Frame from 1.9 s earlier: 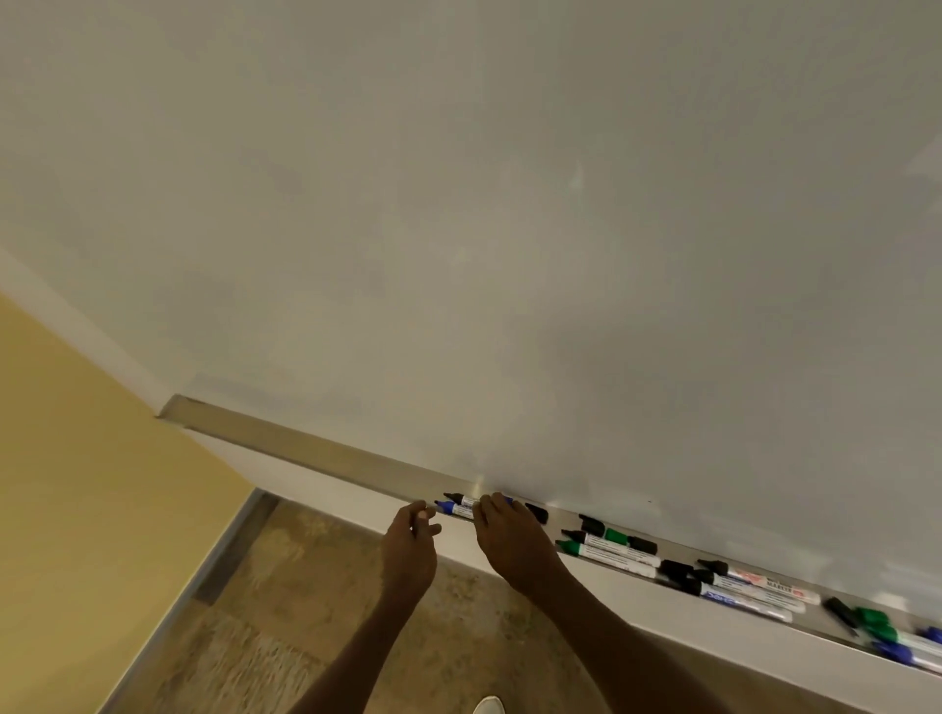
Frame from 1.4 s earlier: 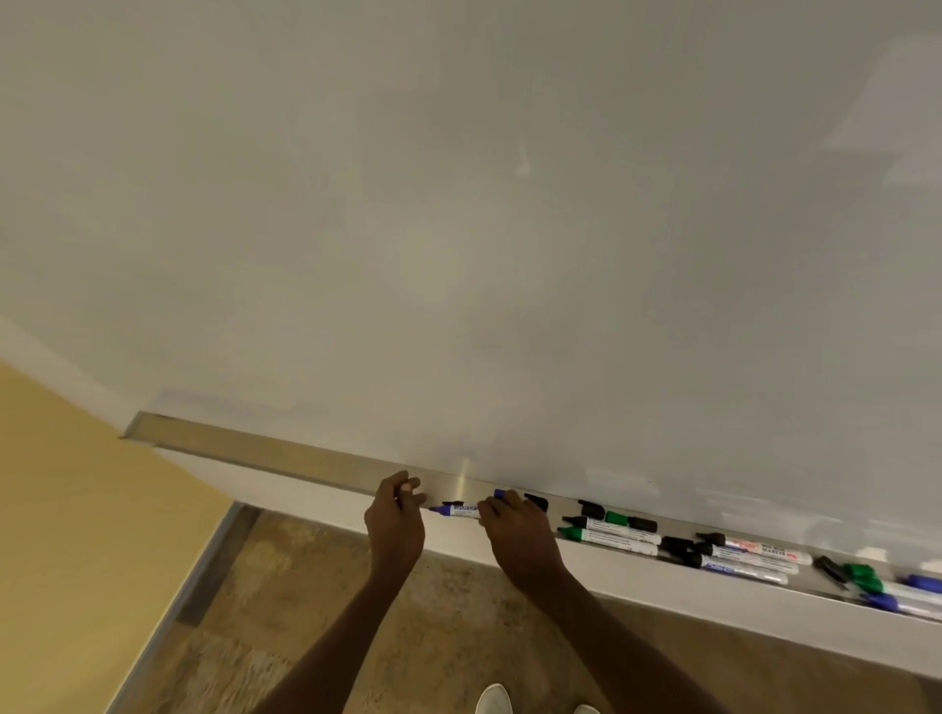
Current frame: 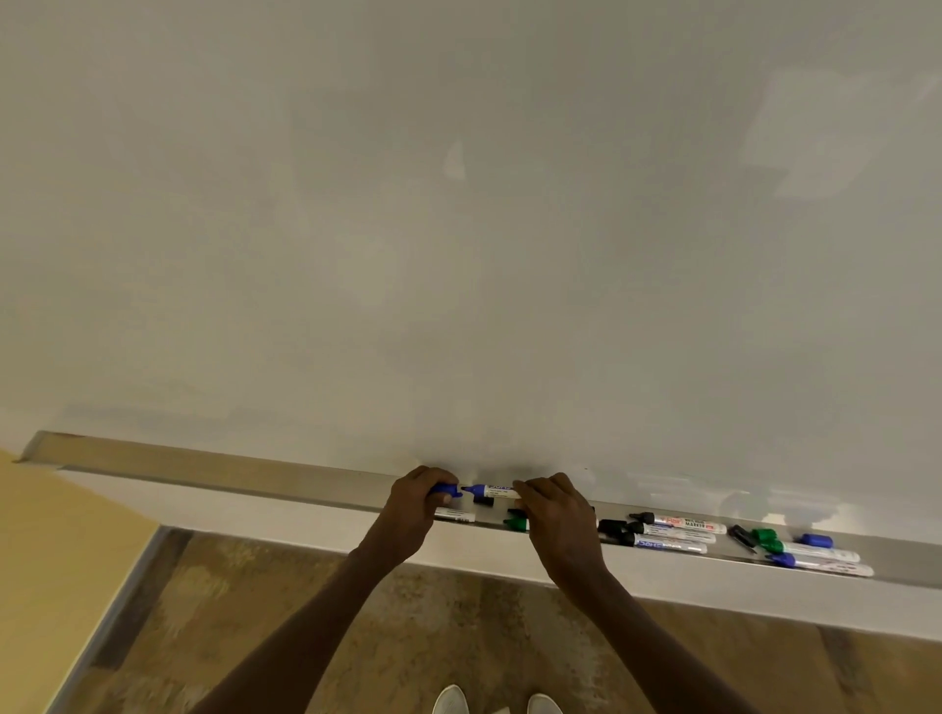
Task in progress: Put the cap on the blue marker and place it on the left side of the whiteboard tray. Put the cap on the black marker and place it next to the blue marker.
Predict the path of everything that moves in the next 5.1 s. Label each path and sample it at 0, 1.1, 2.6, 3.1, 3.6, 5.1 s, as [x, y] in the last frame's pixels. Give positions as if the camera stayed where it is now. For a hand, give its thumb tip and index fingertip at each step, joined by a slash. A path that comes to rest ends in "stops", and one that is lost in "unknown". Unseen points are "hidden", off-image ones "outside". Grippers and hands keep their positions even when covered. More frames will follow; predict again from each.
blue marker: [499, 492] [473, 496] [420, 496] [435, 511] stops
blue marker cap: [446, 489] [454, 481] [390, 488] [395, 496] [399, 504] [399, 504]
black marker: [453, 515] [453, 515] [448, 484] [472, 483] [519, 491] [473, 515]
black marker cap: [483, 501] [483, 501] hidden [397, 490] [485, 485] [455, 501]
left hand: [440, 492]/[452, 483] [442, 474]/[449, 461] [380, 481]/[379, 476] [411, 488]/[416, 484] [484, 504]/[492, 497] [446, 495]/[453, 495]
right hand: [523, 526]/[517, 493] [475, 505]/[474, 502] [482, 525]/[477, 512] [505, 514]/[499, 496] [547, 525]/[539, 496] [484, 560]/[484, 536]

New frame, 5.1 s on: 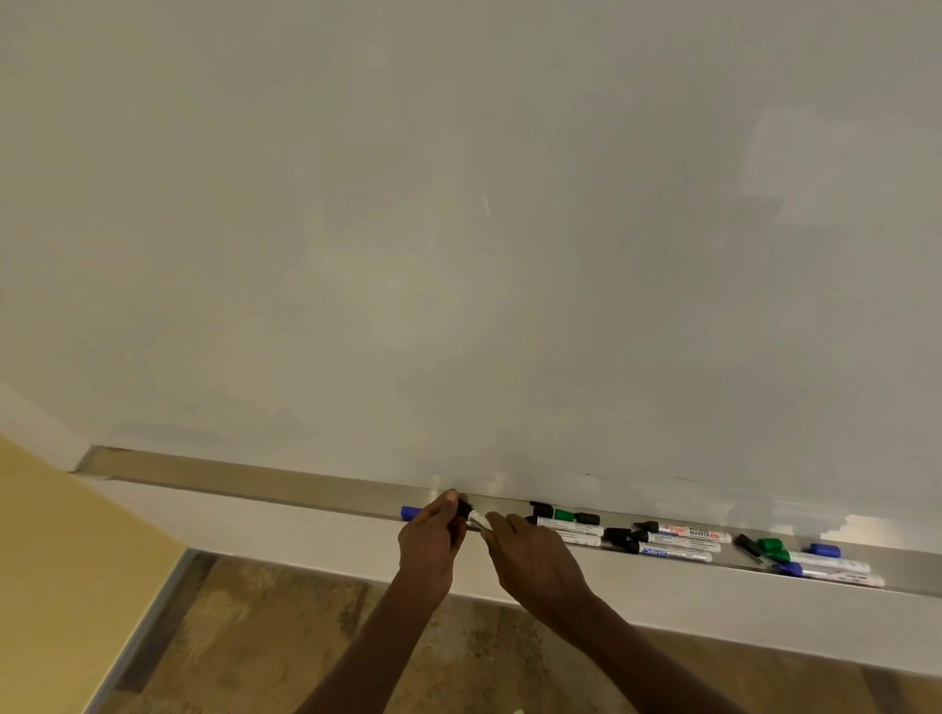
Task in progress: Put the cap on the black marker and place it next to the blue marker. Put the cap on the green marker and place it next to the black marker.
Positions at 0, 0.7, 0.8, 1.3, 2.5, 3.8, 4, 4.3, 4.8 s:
black marker: [480, 520] [471, 513] [472, 511] [461, 508] stops
black marker cap: [464, 508] [438, 499] [438, 499] [429, 503] stops
green marker: [573, 539] [573, 539] [573, 539] [573, 539] [553, 532] [641, 511] [636, 508] [640, 507] [621, 519]
green marker cap: [565, 515] [565, 515] [565, 515] [565, 515] [565, 515] hidden hidden [562, 513] [544, 512]
left hand: [454, 500]/[461, 501] [430, 490]/[429, 490] [429, 492]/[429, 492] [435, 520]/[438, 524] [501, 520]/[496, 513] [566, 519]/[567, 517] [570, 520]/[569, 517] [579, 520]/[575, 514] [544, 513]/[554, 503]
right hand: [490, 561]/[490, 538] [504, 519]/[501, 527] [496, 523]/[493, 524] [489, 514]/[486, 503] [567, 569]/[565, 548] [643, 542]/[642, 526] [634, 540]/[636, 523] [640, 540]/[639, 521] [624, 539]/[618, 521]

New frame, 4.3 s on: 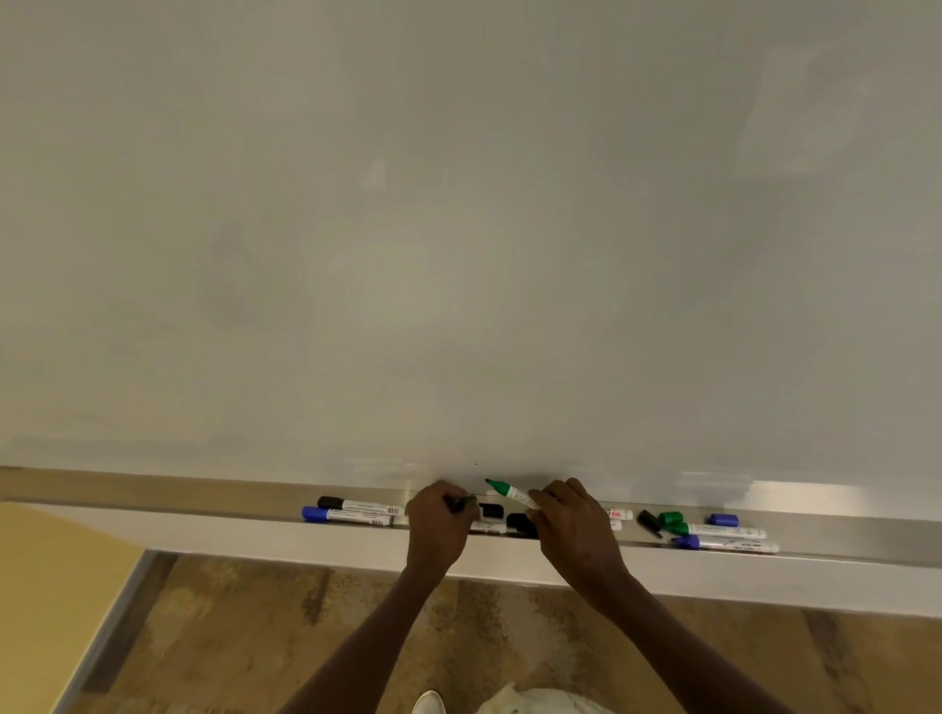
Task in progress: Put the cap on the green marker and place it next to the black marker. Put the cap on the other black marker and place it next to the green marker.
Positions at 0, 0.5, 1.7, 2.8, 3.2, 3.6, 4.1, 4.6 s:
green marker: [521, 496] [493, 508] [466, 530] [401, 496] [375, 498] stops
green marker cap: [461, 502] [442, 503] [448, 521] [371, 493] [345, 494] stops
black marker: [487, 527] [487, 527] [487, 527] [487, 527] [487, 527] [444, 526] [467, 510] [516, 512]
black marker cap: [437, 502] [437, 502] [437, 502] [437, 502] [437, 502] [437, 502] [416, 500] [444, 501]
left hand: [476, 509]/[470, 503] [435, 506]/[448, 494] [439, 514]/[446, 518] [372, 518]/[379, 524] [388, 512]/[392, 510] [391, 507]/[400, 504] [420, 493]/[428, 490] [448, 502]/[441, 500]
right hand: [535, 525]/[534, 506] [510, 529]/[505, 510] [477, 576]/[476, 547] [424, 503]/[422, 512] [452, 520]/[439, 515] [470, 537]/[461, 525] [481, 518]/[467, 503] [526, 520]/[516, 507]

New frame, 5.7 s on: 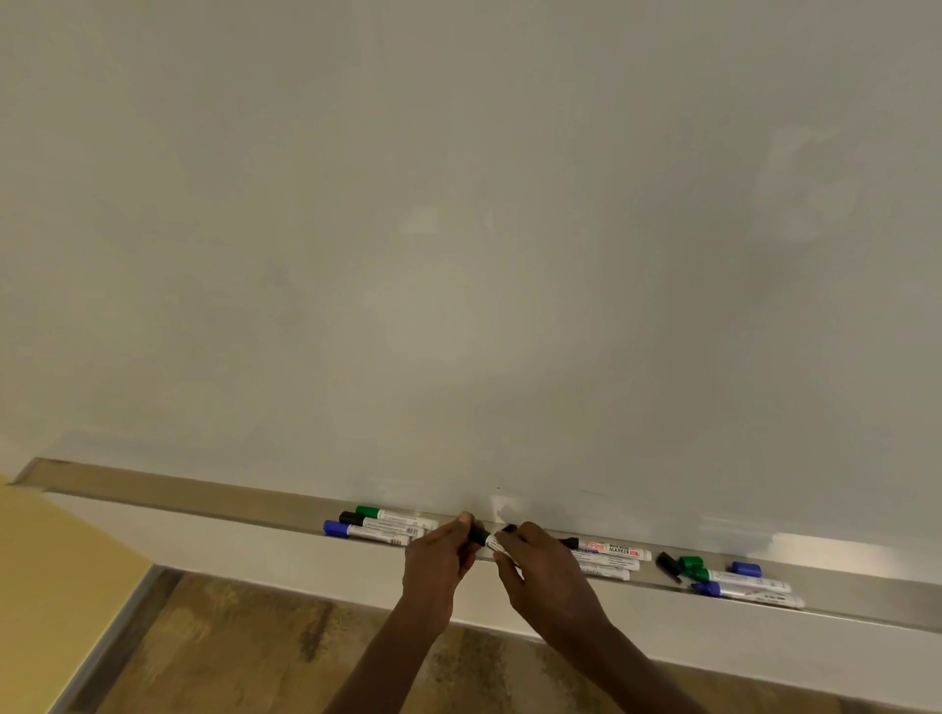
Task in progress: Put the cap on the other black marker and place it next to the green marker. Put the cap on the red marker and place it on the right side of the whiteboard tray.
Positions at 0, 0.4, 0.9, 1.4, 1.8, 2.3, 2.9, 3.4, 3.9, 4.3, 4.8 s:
black marker: [496, 545] [486, 554] [476, 545] [446, 545] [464, 548] stops
black marker cap: [477, 533] [474, 542] [453, 537] [421, 540] stops
black marker with blue label: [602, 559] [602, 559] [602, 559] [602, 559] [602, 559] [602, 559] [592, 554] [592, 538] [573, 537] [567, 538] [539, 524]
black marker cap: [509, 529] [509, 529] [509, 529] [509, 529] [509, 529] [509, 529] [520, 530] [507, 521] [530, 522] [530, 521] [499, 504]
left hand: [468, 522]/[476, 525] [468, 532]/[477, 536] [419, 532]/[424, 540] [419, 551]/[425, 550] [454, 548]/[459, 546] [496, 533]/[500, 517] [513, 532]/[517, 531] [517, 525]/[519, 517] [519, 514]/[525, 513] [519, 510]/[521, 508] [486, 494]/[488, 489]
right hand: [498, 554]/[490, 541] [489, 549]/[483, 550] [517, 545]/[502, 536] [487, 548]/[476, 537] [552, 553]/[542, 551] [602, 607]/[595, 579] [608, 585]/[611, 565] [606, 562]/[605, 554] [583, 557]/[582, 546] [565, 550]/[563, 544] [549, 526]/[535, 528]

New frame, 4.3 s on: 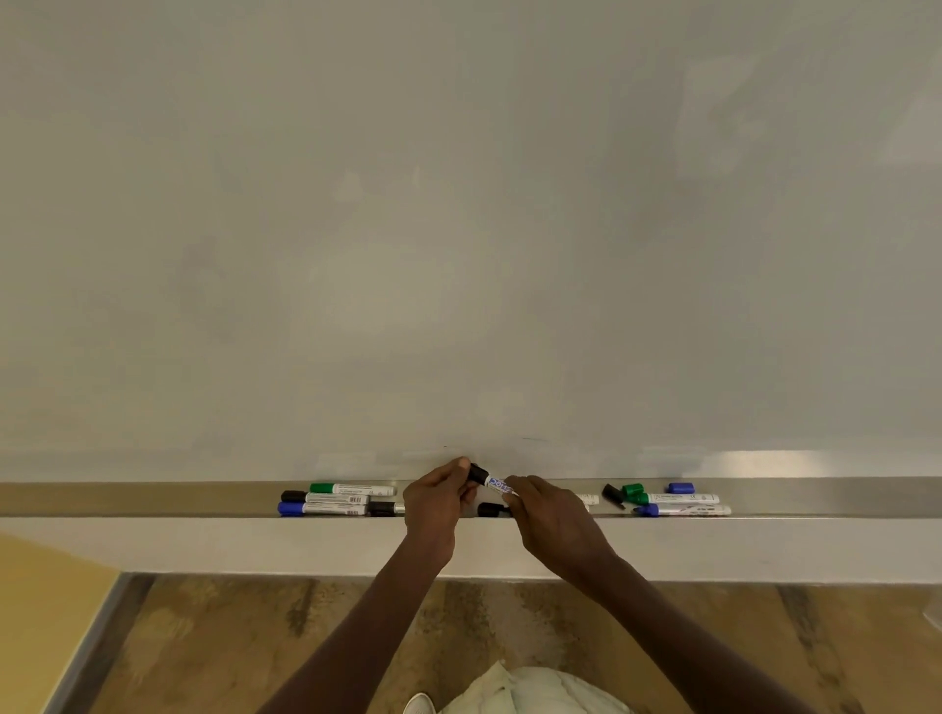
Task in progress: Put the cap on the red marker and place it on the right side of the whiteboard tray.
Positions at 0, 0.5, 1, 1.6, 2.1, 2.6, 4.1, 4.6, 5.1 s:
black marker with blue label: [502, 484] [474, 474] [453, 487] [438, 488] [456, 498] stops
black marker cap: [477, 474] [447, 462] [428, 485] [408, 486] [406, 498] stops
black marker with blue label: [536, 509] [536, 509] [536, 509] [536, 509] [536, 509] [543, 513] [519, 500] [502, 488] [486, 485]
black marker cap: [490, 509] [490, 509] [490, 509] [490, 509] [490, 509] [499, 513] [482, 495] [474, 483] [455, 478]
left hand: [466, 465]/[469, 463] [433, 455]/[435, 449] [409, 521]/[403, 512] [451, 526]/[452, 515] [483, 515]/[489, 492] [482, 515]/[496, 498] [486, 500]/[492, 489] [474, 488]/[480, 476] [441, 488]/[434, 480]
right hand: [511, 496]/[510, 491] [495, 476]/[483, 480] [488, 496]/[483, 490] [503, 492]/[480, 483] [555, 522]/[547, 499] [565, 521]/[551, 500] [534, 498]/[526, 494] [517, 478]/[522, 506] [522, 493]/[520, 488]

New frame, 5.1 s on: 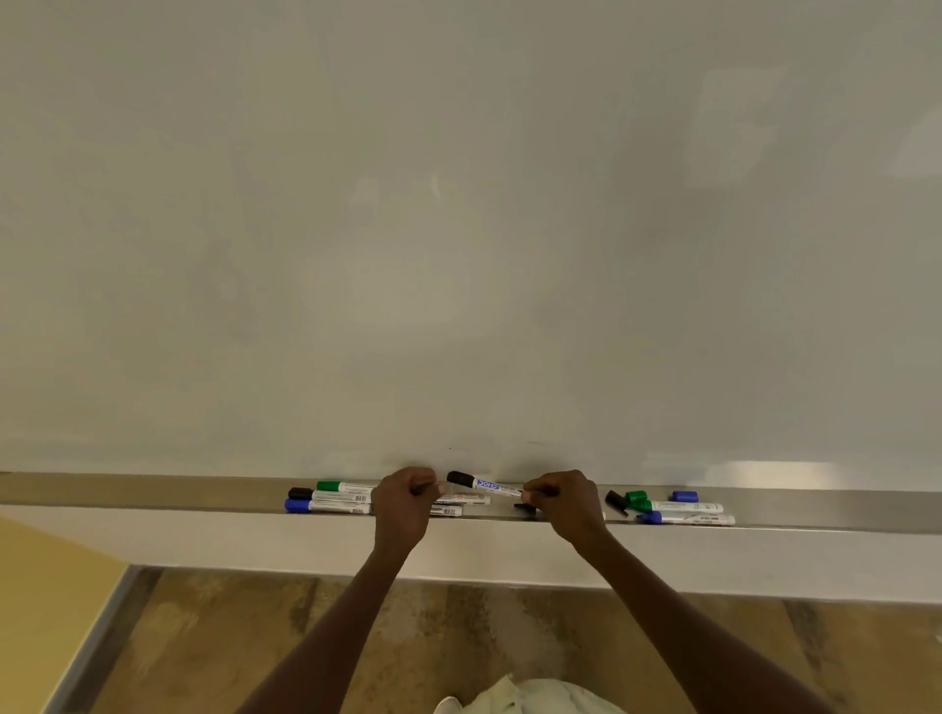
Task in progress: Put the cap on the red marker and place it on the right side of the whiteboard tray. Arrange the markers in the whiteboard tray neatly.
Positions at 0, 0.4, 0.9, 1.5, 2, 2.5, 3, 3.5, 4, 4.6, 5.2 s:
black marker with blue label: [490, 486] [474, 484] stops
black marker cap: [459, 478] [442, 486] stops
black marker with red label: [531, 509] [531, 509] [510, 493] [622, 486] [744, 487] [741, 487] [686, 493] [646, 501] [604, 497] [579, 502] [556, 505]
black marker cap: [617, 502] [617, 502] [617, 502] [618, 500] [618, 499] [607, 500] [608, 492] [598, 498] [556, 491] [528, 504] [529, 503]
left hand: [445, 487]/[439, 479] [448, 512]/[445, 507] [470, 507]/[472, 504] [527, 498]/[536, 492] [616, 498]/[621, 486] [602, 501]/[610, 496] [607, 496]/[612, 484] [589, 498]/[590, 485] [547, 490]/[544, 481] [550, 502]/[549, 498] [634, 502]/[647, 483]
right hand: [526, 495]/[524, 490] [528, 487]/[516, 481] [558, 514]/[554, 506] [622, 495]/[616, 500] [698, 502]/[689, 502] [694, 499]/[681, 495] [662, 499]/[651, 501] [624, 497]/[638, 523] [617, 502]/[604, 497] [604, 495]/[594, 488] [713, 547]/[702, 514]

